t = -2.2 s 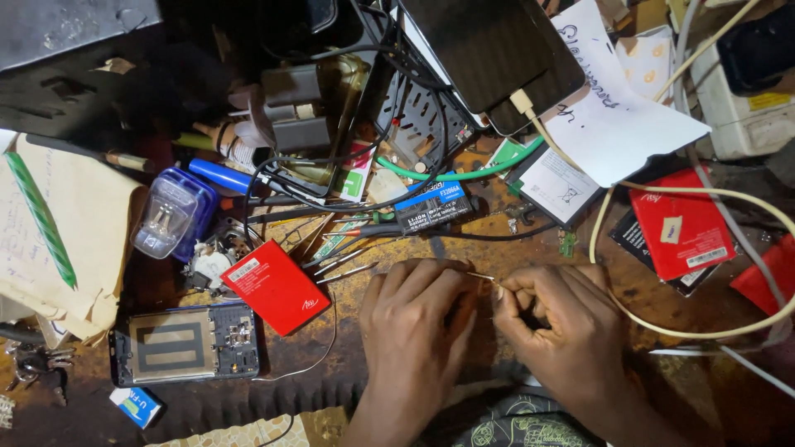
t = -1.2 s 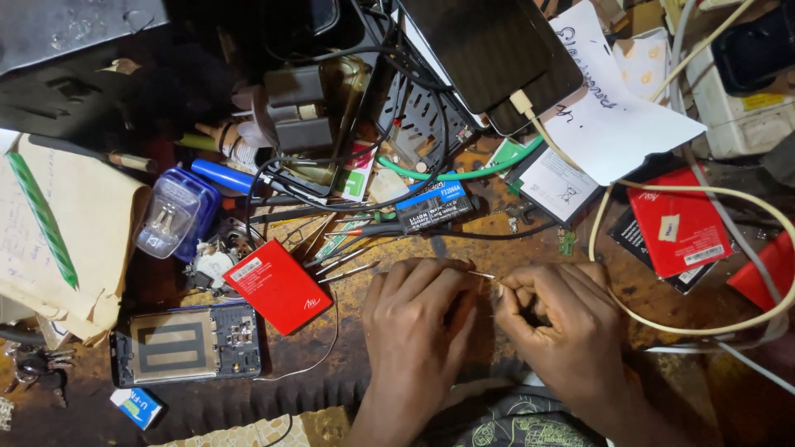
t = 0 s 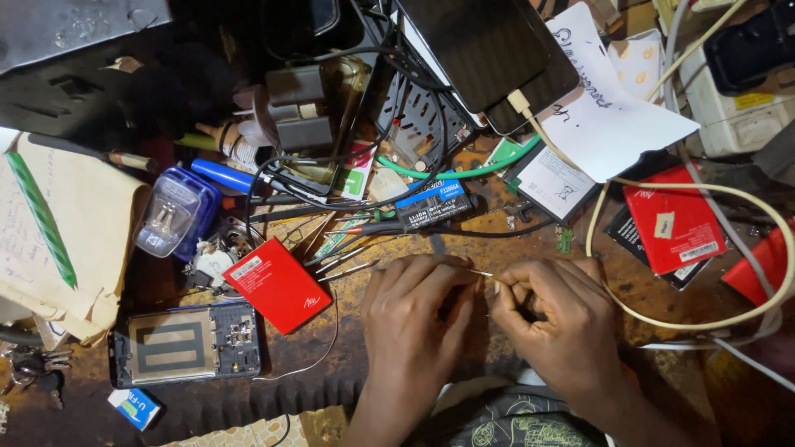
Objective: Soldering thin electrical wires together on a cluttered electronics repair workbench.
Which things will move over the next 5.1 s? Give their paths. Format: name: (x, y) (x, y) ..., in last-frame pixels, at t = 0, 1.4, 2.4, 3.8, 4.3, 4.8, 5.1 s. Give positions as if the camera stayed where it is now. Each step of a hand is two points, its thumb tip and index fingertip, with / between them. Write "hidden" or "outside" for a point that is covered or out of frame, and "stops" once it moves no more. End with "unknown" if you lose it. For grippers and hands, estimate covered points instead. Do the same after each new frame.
soldering iron with pale blue handle: hidden hidden hidden hidden hidden (758, 370) (616, 349)
short stiff silver wire: (477, 272) (472, 275) (470, 282) (473, 285) (480, 297) (480, 291) (473, 289)
thin curled copper wire: (484, 310) (494, 313) (494, 317) (497, 320) (504, 333) (508, 326) (502, 324)
left hand: (472, 286)/(473, 279) (471, 298)/(469, 294) (465, 303)/(460, 296) (471, 307)/(465, 297) (473, 320)/(471, 306) (475, 305)/(469, 293) (469, 301)/(461, 288)
right hand: (509, 281)/(507, 289) (513, 295)/(509, 264) (503, 305)/(509, 295) (761, 370)/(790, 355) unknown

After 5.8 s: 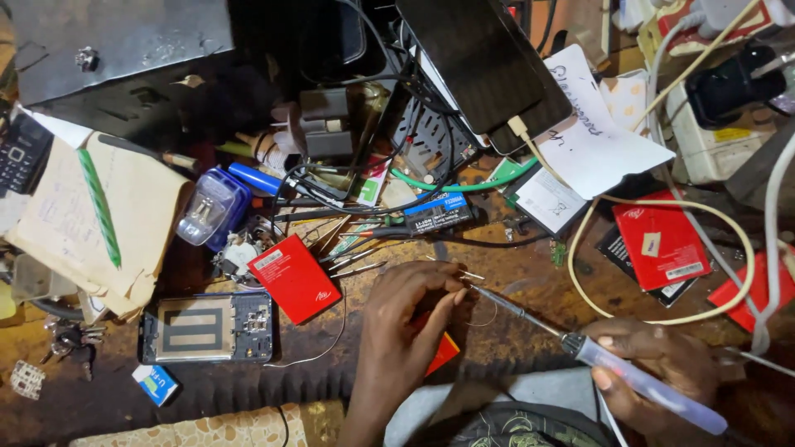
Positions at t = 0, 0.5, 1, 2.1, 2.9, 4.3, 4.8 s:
soldering iron with pale blue handle: (591, 353) (589, 352) (590, 353) (591, 353) (591, 353) (645, 372) (787, 365)
short stiff silver wire: (470, 274) (469, 276) (467, 275) (470, 277) (469, 277) (471, 280) (478, 292)
thin curled copper wire: (494, 313) (492, 316) (491, 315) (494, 318) (493, 317) (496, 319) (505, 335)
left hand: (461, 293)/(458, 287) (460, 297)/(456, 289) (459, 296)/(457, 290) (461, 295)/(458, 292) (460, 297)/(457, 294) (461, 300)/(457, 296) (467, 309)/(464, 308)
right hand: (599, 372)/(610, 349) (598, 370)/(607, 349) (598, 373)/(609, 351) (599, 368)/(611, 349) (599, 374)/(610, 352) (664, 362)/(611, 373) unknown

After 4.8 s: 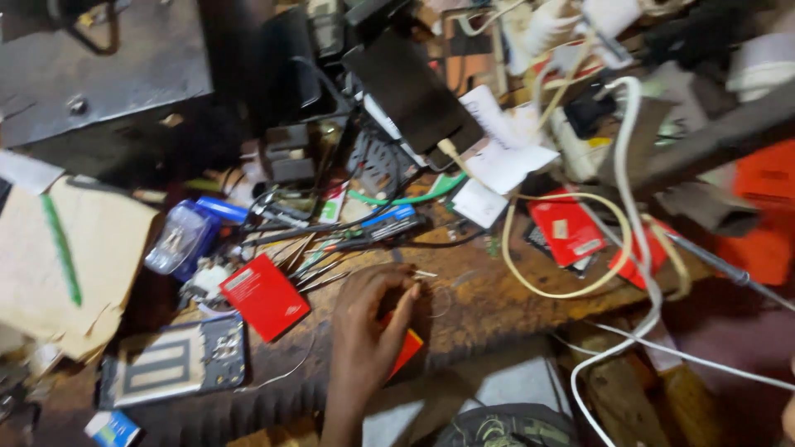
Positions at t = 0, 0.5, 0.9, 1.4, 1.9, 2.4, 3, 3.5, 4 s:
soldering iron with pale blue handle: (670, 310) (791, 271) hidden hidden hidden hidden hidden hidden hidden
short stiff silver wire: (422, 273) (420, 278) (409, 282) stops
thin curled copper wire: (448, 305) (448, 309) (436, 310) (436, 304) (429, 306) (432, 310) (423, 311) (433, 318) (428, 320)
left hand: (415, 288)/(413, 289) (413, 290)/(412, 293) (404, 293)/(402, 291) (394, 289)/(394, 289) (397, 290)/(394, 286) (404, 291)/(403, 281) (403, 296)/(402, 284) stops

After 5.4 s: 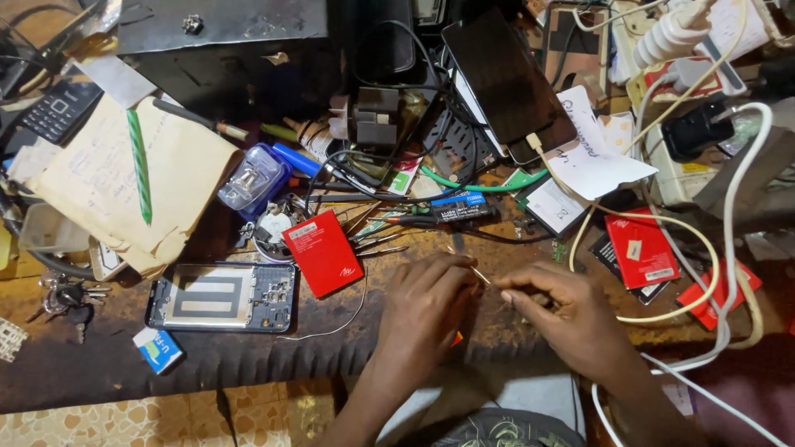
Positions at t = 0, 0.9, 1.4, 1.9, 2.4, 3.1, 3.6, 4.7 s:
short stiff silver wire: (478, 274) (476, 264) (475, 264) (476, 263) stops
thin curled copper wire: (503, 315) (497, 300) (496, 296) (489, 309) (493, 311) (491, 301) stops
left hand: (474, 288)/(474, 279) (474, 276)/(473, 272) (473, 276)/(475, 269) (472, 275)/(474, 271) (475, 274)/(476, 267) (473, 269)/(477, 260) (497, 297)/(478, 267) (493, 293)/(478, 266)
right hand: (505, 299)/(494, 283) (505, 292)/(507, 282) (513, 307)/(520, 290) (497, 299)/(497, 295) (511, 296)/(512, 298) (504, 290)/(502, 282) stops

